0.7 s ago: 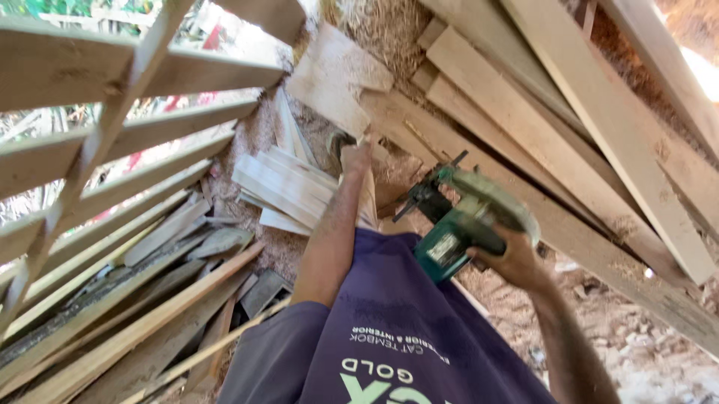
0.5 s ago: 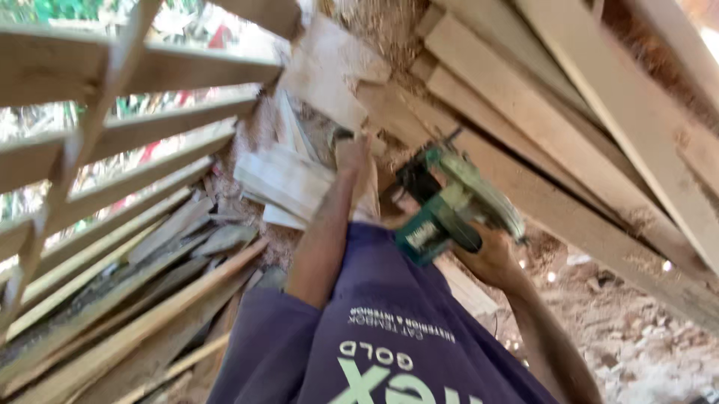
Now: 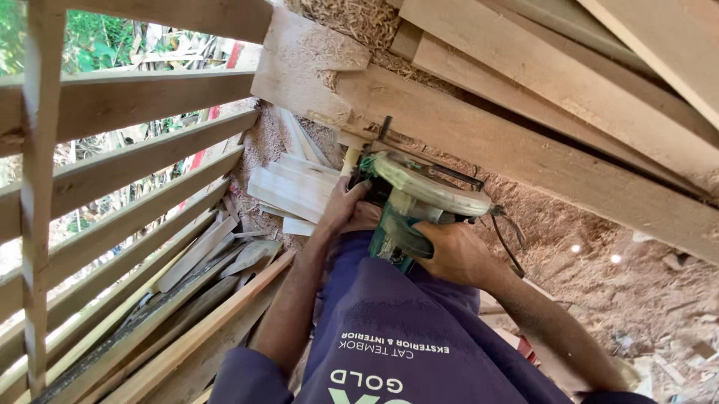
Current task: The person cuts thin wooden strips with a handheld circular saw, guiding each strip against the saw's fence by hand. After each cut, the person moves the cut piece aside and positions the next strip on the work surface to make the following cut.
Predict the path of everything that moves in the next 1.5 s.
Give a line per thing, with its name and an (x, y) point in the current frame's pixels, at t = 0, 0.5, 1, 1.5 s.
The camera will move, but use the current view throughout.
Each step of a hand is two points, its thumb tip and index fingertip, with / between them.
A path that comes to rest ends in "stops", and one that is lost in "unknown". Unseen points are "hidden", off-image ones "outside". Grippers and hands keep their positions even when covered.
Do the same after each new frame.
green handheld circular saw: (416, 204) (409, 205) (402, 204) (385, 201)
left hand: (367, 183)/(364, 185) (359, 188)/(354, 196) (352, 188)/(352, 193) (335, 190)/(336, 197)
right hand: (408, 256)/(414, 235) (408, 258)/(409, 237) (403, 260)/(402, 235) (384, 260)/(385, 240)

